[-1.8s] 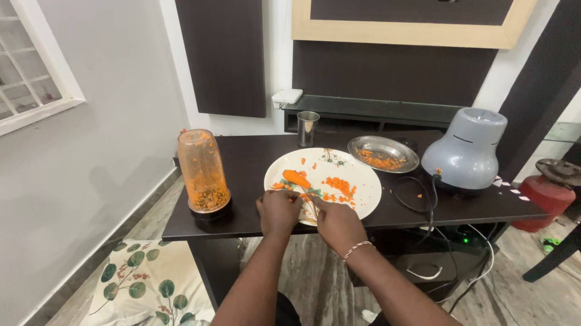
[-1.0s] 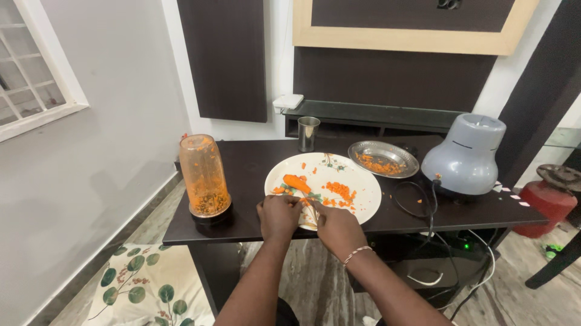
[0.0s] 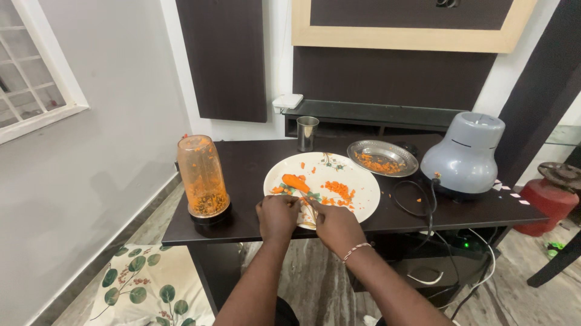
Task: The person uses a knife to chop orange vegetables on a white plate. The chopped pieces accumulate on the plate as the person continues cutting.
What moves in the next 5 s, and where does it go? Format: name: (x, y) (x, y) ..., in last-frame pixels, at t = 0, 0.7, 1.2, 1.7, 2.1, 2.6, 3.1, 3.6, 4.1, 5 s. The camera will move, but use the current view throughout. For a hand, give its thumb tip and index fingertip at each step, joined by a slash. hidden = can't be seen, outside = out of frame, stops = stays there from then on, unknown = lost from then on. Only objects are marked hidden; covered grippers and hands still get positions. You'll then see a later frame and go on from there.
pink-handled knife: (310, 203) (310, 204) (310, 206) (310, 201) (310, 202) (310, 202) (316, 202) (321, 203) (315, 207) (310, 208)
right hand: (320, 215)/(310, 201) (321, 214)/(311, 202) (321, 216)/(311, 211) (321, 215)/(312, 201) (324, 214)/(310, 202) (323, 216)/(312, 203) (325, 212)/(315, 200) (330, 212)/(322, 200) (323, 217)/(316, 207) (324, 219)/(311, 210)

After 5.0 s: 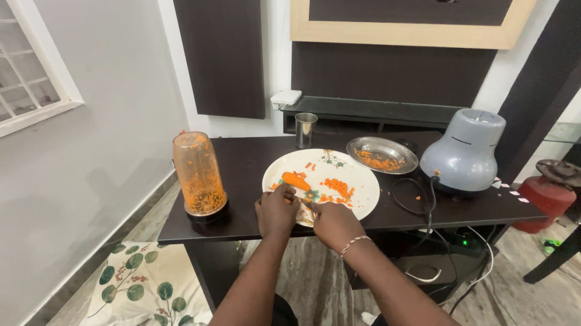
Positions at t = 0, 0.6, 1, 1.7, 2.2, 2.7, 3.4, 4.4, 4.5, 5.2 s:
pink-handled knife: (308, 205) (307, 203) (317, 196) (323, 199) (325, 196) (322, 198) (320, 203) (325, 205) (324, 205) (327, 200)
small carrot piece: (300, 200) (300, 200) (302, 200) (303, 200) (307, 203) (310, 205) (311, 208) (313, 209) (313, 209) hidden
left hand: (297, 200)/(293, 194) (295, 199)/(291, 194) (294, 200)/(290, 194) (310, 206)/(306, 199) (310, 202)/(312, 201) (302, 199)/(306, 197) (306, 199)/(305, 198) (309, 202)/(306, 198) stops
right hand: (321, 216)/(308, 206) (319, 217)/(309, 207) (327, 204)/(320, 201) (335, 208)/(328, 200) (335, 205)/(331, 200) (331, 207)/(326, 198) (329, 211)/(324, 206) (334, 214)/(328, 207) (337, 216)/(326, 207) (338, 208)/(333, 201)

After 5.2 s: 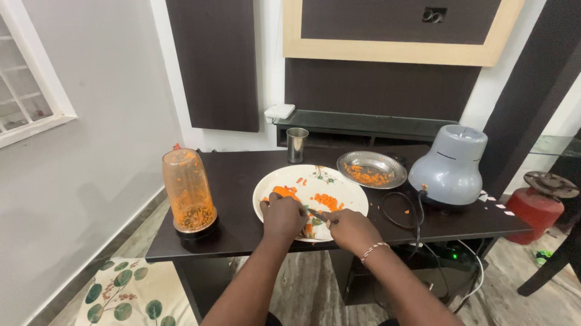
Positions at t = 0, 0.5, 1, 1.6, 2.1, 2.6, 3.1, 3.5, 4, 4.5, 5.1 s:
pink-handled knife: (320, 216) (319, 221) (327, 212) (324, 215) (325, 219) (319, 220) (319, 224) (322, 218) (320, 227) (318, 225) (317, 221)
left hand: (303, 216)/(301, 217) (302, 213)/(299, 215) (300, 217)/(301, 216) (305, 230)/(309, 225) (309, 227)/(308, 225) (305, 218)/(305, 216) (306, 218)/(304, 217) (301, 216)/(300, 220) (300, 212)/(299, 217) (306, 216)/(304, 218) (299, 215)/(299, 219)
right hand: (330, 224)/(326, 217) (329, 229)/(326, 227) (336, 219)/(333, 213) (333, 223)/(330, 218) (331, 225)/(329, 220) (328, 228)/(323, 220) (328, 232)/(325, 232) (330, 228)/(328, 225) (333, 238)/(324, 230) (328, 235)/(320, 229) (325, 231)/(320, 224)

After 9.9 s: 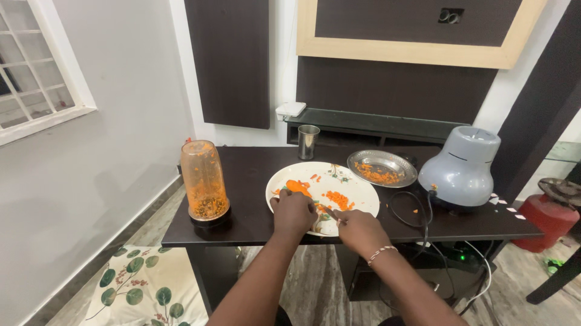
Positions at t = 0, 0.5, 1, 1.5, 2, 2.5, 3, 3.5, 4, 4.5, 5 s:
pink-handled knife: (332, 215) (329, 218) (328, 214) (327, 217) (327, 217) (340, 205) (348, 189) (362, 194) (368, 194) stops
left hand: (312, 212)/(311, 212) (312, 210)/(313, 212) (311, 209)/(310, 212) (308, 209)/(305, 209) (314, 211)/(305, 209) (304, 204)/(307, 201) (288, 213)/(278, 193) (285, 208)/(280, 203) (279, 209)/(279, 201) (284, 206)/(279, 205) (286, 208)/(285, 202)
right hand: (339, 223)/(337, 221) (335, 225)/(333, 220) (334, 220)/(331, 212) (337, 223)/(333, 219) (332, 224)/(330, 217) (347, 211)/(342, 204) (356, 208)/(354, 188) (365, 212)/(366, 192) (370, 209)/(373, 192) stops

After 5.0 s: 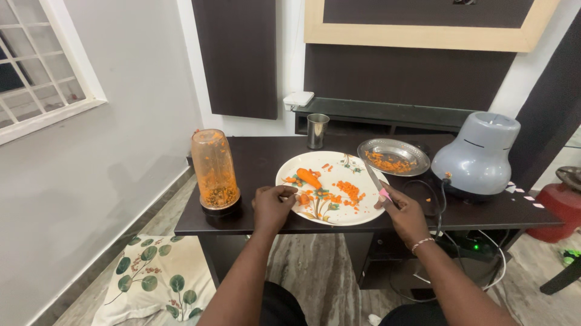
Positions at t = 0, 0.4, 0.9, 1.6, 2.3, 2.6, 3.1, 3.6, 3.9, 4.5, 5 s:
pink-handled knife: (378, 184) (375, 181) (321, 205) (311, 203) (314, 201) (310, 203) (312, 199) (309, 206) (316, 201) (311, 208) (346, 194)
right hand: (379, 198)/(380, 183) (378, 198)/(379, 177) (330, 210)/(327, 204) (323, 212)/(315, 206) (323, 206)/(318, 202) (321, 212)/(316, 211) (320, 205)/(317, 203) (321, 213)/(315, 208) (328, 207)/(323, 202) (325, 216)/(318, 209) (356, 202)/(350, 194)

